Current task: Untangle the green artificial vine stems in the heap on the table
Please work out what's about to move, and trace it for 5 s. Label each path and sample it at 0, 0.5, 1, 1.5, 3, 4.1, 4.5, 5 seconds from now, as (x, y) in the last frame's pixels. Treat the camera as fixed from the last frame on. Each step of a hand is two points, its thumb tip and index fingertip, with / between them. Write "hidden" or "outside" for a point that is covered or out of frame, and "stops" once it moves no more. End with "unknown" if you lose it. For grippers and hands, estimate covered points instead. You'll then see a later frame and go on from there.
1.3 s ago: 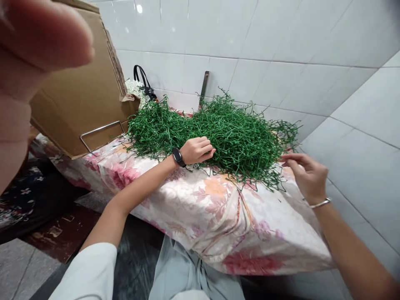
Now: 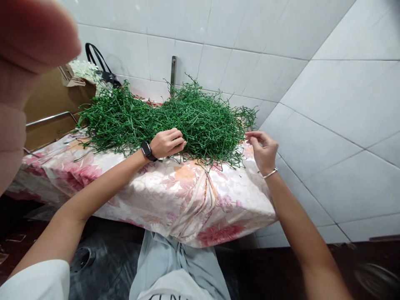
green artificial vine sprig: hidden hidden hidden hidden hidden hidden (139, 104) (174, 23)
left hand: (185, 143)/(181, 143) (184, 143)/(181, 143) (184, 143)/(181, 143) (185, 143)/(181, 142) (195, 163)/(195, 158) (108, 122)/(109, 119) (119, 143)/(117, 140) (114, 117)/(110, 109)
right hand: (252, 137)/(246, 134) (252, 137)/(247, 133) (251, 136)/(247, 132) (249, 136)/(247, 131) (243, 130)/(246, 121) (148, 100)/(146, 99) (144, 108)/(145, 104) (178, 7)/(183, 7)

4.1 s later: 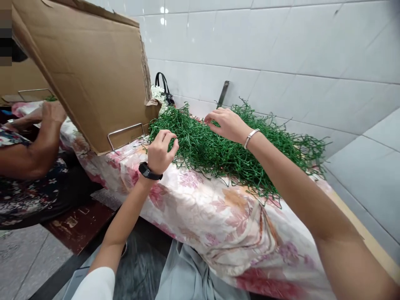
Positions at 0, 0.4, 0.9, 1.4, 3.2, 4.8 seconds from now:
green artificial vine sprig: hidden (194, 125) (247, 63) (339, 19) hidden hidden
left hand: (176, 141)/(176, 138) (178, 158)/(175, 155) (182, 138)/(179, 130) (203, 108)/(192, 93) (247, 100)/(238, 78) outside
right hand: (209, 125)/(206, 124) (199, 129)/(198, 126) (256, 52)/(259, 51) (342, 9)/(328, 10) outside unknown

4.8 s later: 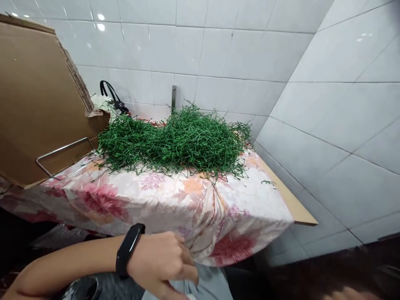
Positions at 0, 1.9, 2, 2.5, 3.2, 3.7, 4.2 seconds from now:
green artificial vine sprig: hidden hidden hidden hidden (157, 84) (165, 51) hidden

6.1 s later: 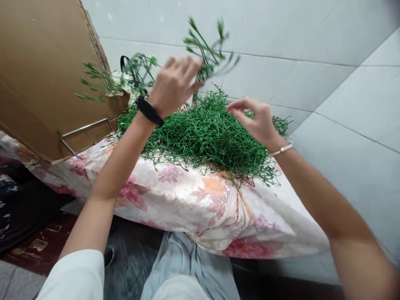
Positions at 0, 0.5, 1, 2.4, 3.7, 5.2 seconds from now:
green artificial vine sprig: (188, 65) hidden hidden (225, 157) (223, 169) (222, 172)
left hand: (207, 84)/(200, 62) (223, 143)/(228, 132) (220, 142)/(224, 130) (224, 137)/(221, 135) (229, 156)/(229, 154) (230, 166)/(226, 164)
right hand: (232, 114)/(225, 111) (207, 149)/(202, 145) unknown

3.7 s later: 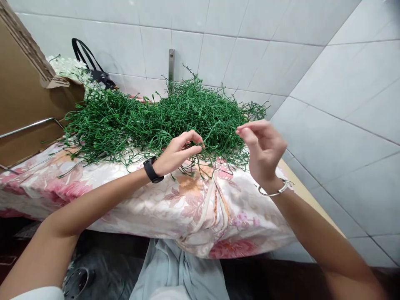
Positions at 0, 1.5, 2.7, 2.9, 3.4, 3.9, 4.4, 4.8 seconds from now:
green artificial vine sprig: (196, 163) (197, 167) (194, 176) (183, 171) (189, 168) (199, 167) (200, 165) (196, 168)
left hand: (202, 148)/(202, 145) (205, 159)/(201, 156) (207, 164)/(204, 169) (201, 157)/(198, 162) (203, 155)/(203, 140) (206, 161)/(204, 142) (198, 157)/(200, 154) (207, 155)/(201, 158)
right hand: (242, 131)/(235, 131) (203, 160)/(205, 158) (214, 156)/(212, 166) (229, 145)/(228, 156) (224, 139)/(221, 133) (209, 156)/(211, 155) (213, 154)/(215, 151) (209, 155)/(206, 153)

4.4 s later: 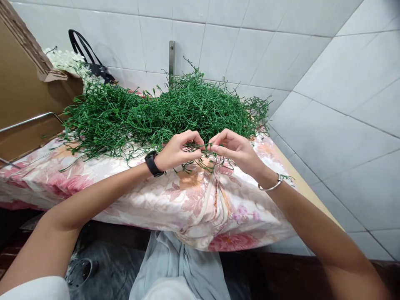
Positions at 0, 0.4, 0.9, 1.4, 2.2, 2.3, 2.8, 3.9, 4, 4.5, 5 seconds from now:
green artificial vine sprig: (201, 160) (197, 163) (200, 162) (190, 160) (198, 159) (196, 159) (196, 161) (198, 162) (199, 163) (201, 165) (197, 168)
left hand: (199, 152)/(201, 149) (208, 150)/(203, 153) (206, 151)/(206, 151) (200, 143)/(205, 139) (203, 150)/(208, 128) (203, 150)/(207, 129) (207, 153)/(203, 144) (202, 151)/(203, 147) (205, 151)/(203, 149) (207, 158)/(208, 156) (208, 158)/(208, 159)
right hand: (215, 148)/(216, 145) (210, 150)/(207, 148) (210, 149)/(209, 152) (241, 121)/(235, 126) (206, 152)/(205, 145) (204, 155)/(204, 147) (207, 150)/(205, 146) (209, 149)/(204, 133) (212, 148)/(205, 132) (214, 153)/(213, 138) (217, 156)/(211, 139)

